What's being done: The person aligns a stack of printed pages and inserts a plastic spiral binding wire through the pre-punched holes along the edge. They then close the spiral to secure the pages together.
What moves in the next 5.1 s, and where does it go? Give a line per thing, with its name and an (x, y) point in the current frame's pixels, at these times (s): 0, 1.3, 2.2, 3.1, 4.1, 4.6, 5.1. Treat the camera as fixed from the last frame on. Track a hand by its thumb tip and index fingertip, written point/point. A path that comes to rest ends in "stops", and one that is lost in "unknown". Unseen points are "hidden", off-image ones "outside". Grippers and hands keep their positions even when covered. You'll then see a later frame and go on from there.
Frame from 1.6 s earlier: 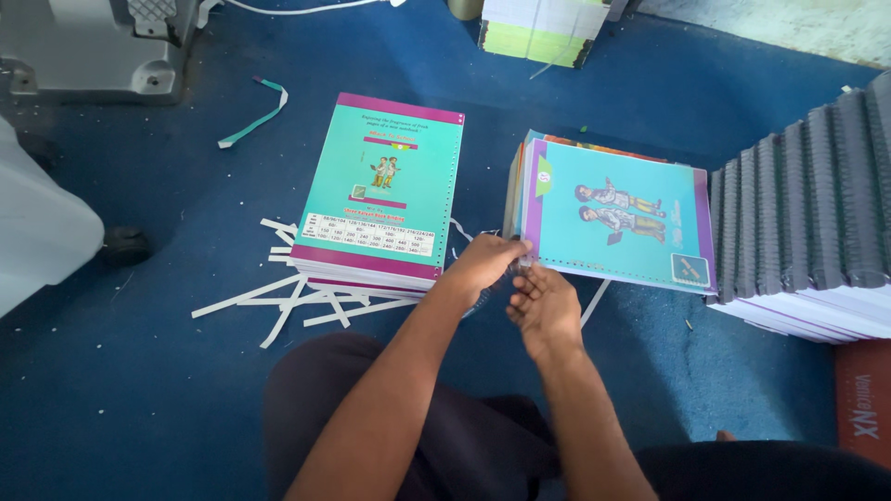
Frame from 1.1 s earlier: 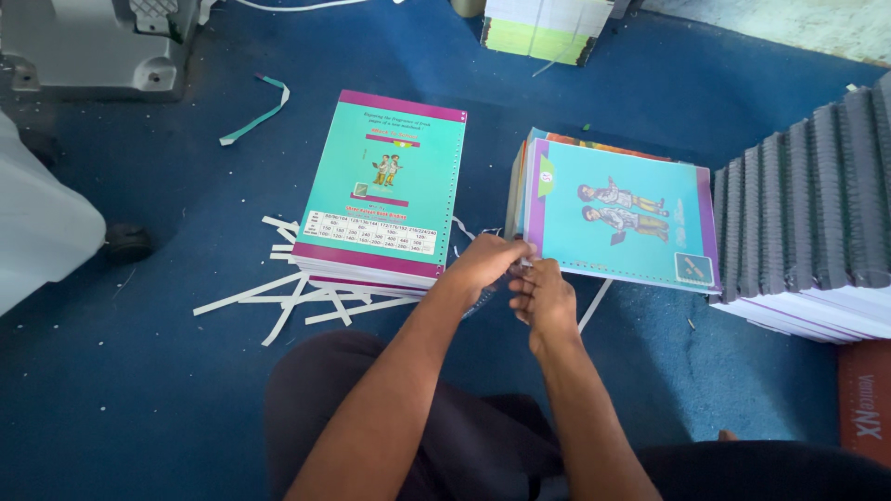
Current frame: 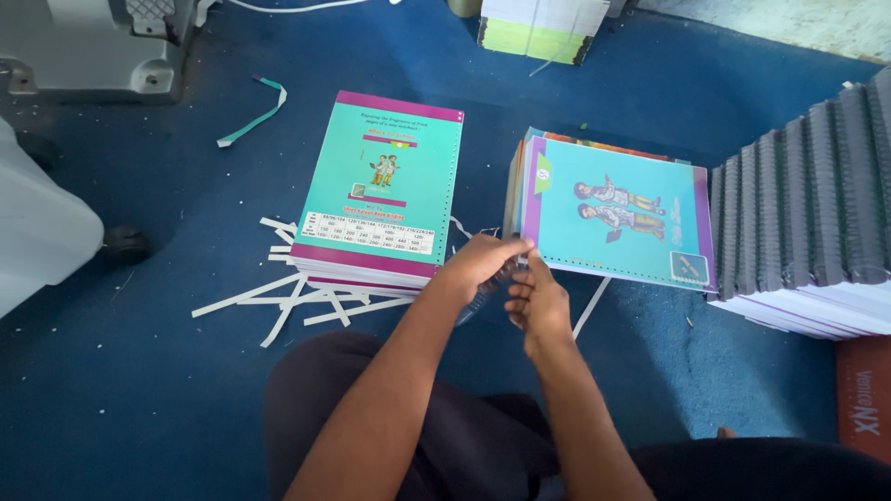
clear plastic spiral coil: (497, 281) (484, 283) (487, 277) (493, 276) (496, 272) (505, 267) (513, 265)
left hand: (530, 243)/(527, 261) (520, 244)/(521, 261) (526, 256)/(509, 240) (520, 258)/(510, 243) (518, 252)/(514, 249) (527, 248)/(515, 252) (521, 263)/(512, 245)
right hand: (535, 253)/(515, 278) (527, 263)/(520, 249) (535, 258)/(520, 265) (543, 249)/(520, 273) (530, 260)/(513, 261) (541, 255)/(517, 260) (546, 253)/(522, 268)

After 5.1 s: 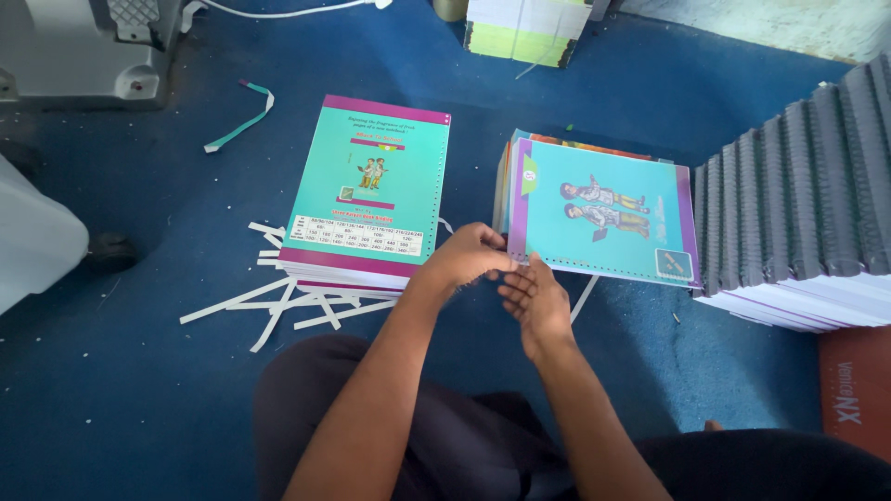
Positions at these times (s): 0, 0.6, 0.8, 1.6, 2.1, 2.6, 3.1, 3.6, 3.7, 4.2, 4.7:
right hand: (537, 255)/(513, 270) (530, 254)/(509, 260) (532, 260)/(513, 262) (527, 269)/(524, 265) (547, 259)/(528, 265) (547, 255)/(521, 271) (545, 262)/(521, 267) (529, 271)/(519, 260) (526, 271)/(518, 264) (526, 268)/(516, 264) (533, 264)/(515, 266)

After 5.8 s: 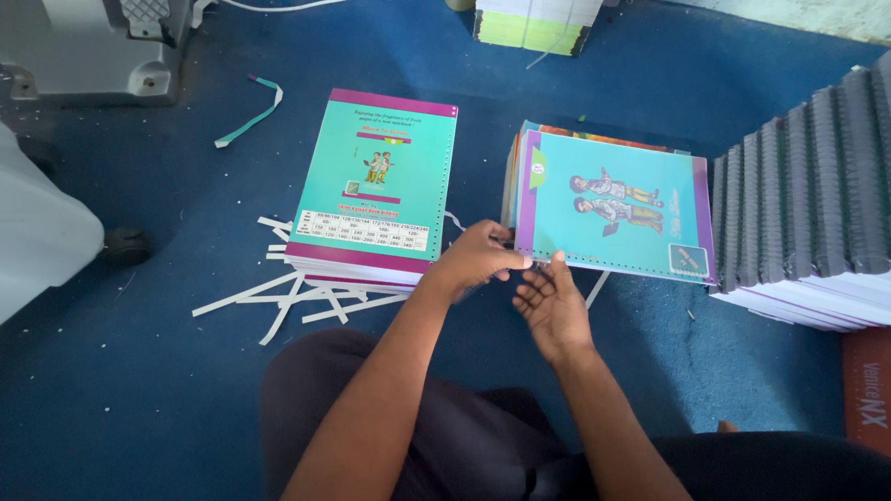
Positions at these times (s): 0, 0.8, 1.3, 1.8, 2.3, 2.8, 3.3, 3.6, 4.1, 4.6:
right hand: (561, 255)/(533, 266) (559, 255)/(535, 264) (568, 251)/(534, 266) (544, 258)/(526, 265) (538, 264)/(529, 268) (548, 265)/(532, 266) (561, 262)/(544, 264) (564, 260)/(544, 266) (567, 260)/(547, 262) (569, 254)/(544, 269)

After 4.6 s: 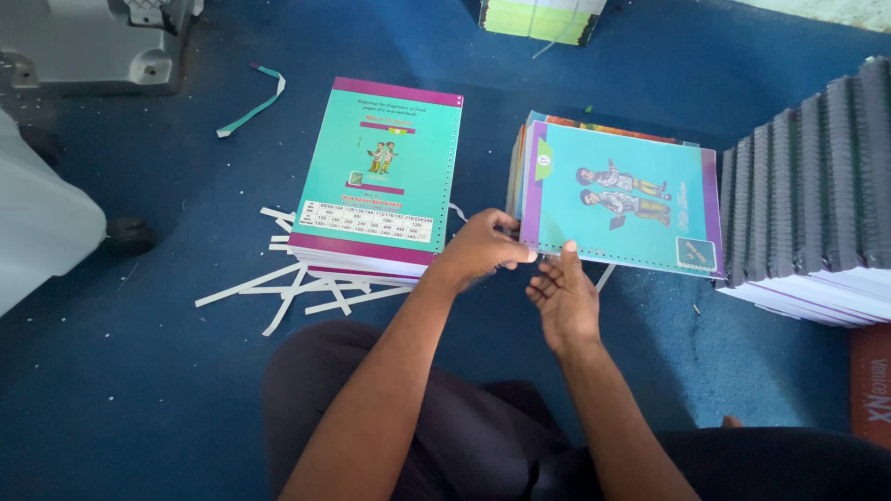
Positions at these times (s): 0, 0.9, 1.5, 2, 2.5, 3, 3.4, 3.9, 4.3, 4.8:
left hand: (530, 255)/(520, 228) (534, 240)/(515, 229) (535, 254)/(521, 252) (532, 255)/(517, 252) (531, 255)/(512, 248) (535, 248)/(513, 257) (538, 245)/(510, 264) (536, 247)/(519, 256) (534, 247)/(512, 252) (533, 249)/(515, 244)
right hand: (572, 245)/(547, 260) (557, 249)/(539, 256) (550, 251)/(532, 257) (556, 246)/(532, 254) (552, 247)/(533, 256) (556, 246)/(534, 263) (578, 245)/(552, 254) stops

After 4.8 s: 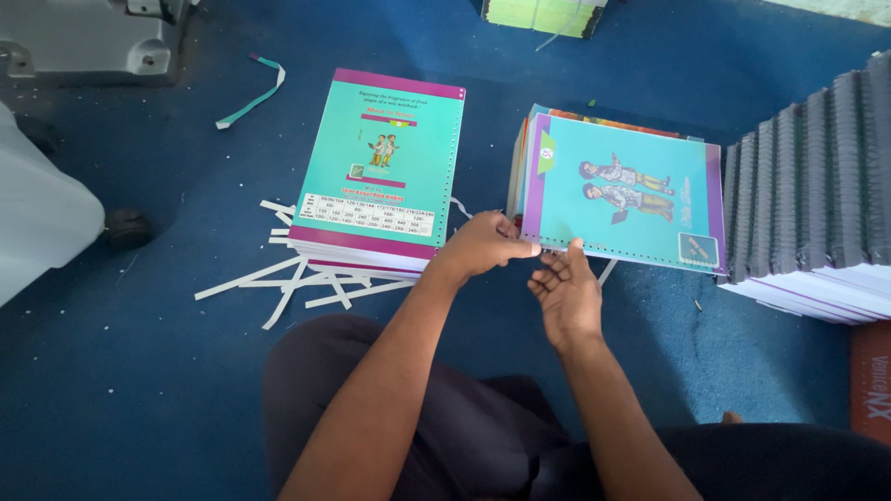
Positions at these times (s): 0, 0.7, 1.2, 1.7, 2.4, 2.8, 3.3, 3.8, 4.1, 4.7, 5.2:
right hand: (580, 243)/(552, 253) (584, 235)/(551, 256) (550, 248)/(543, 251) (545, 251)/(538, 252) (550, 248)/(539, 252) (557, 248)/(540, 251) (555, 244)/(536, 255) (580, 243)/(555, 256) stops

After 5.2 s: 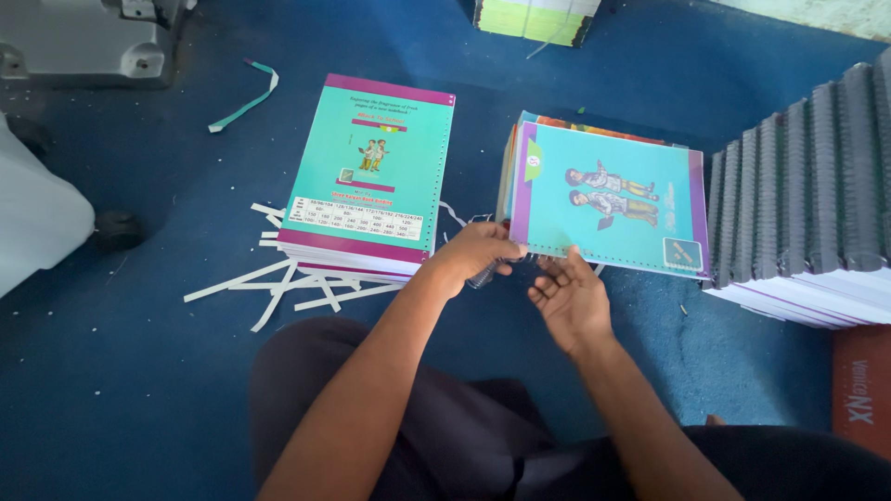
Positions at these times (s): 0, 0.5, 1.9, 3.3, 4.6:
left hand: (526, 247)/(520, 249) (523, 235)/(521, 245) (520, 229)/(519, 241) (523, 244)/(515, 233) (528, 248)/(516, 245)
right hand: (576, 248)/(552, 255) (574, 249)/(555, 255) (564, 250)/(545, 258) (574, 242)/(553, 254) (548, 253)/(544, 249)

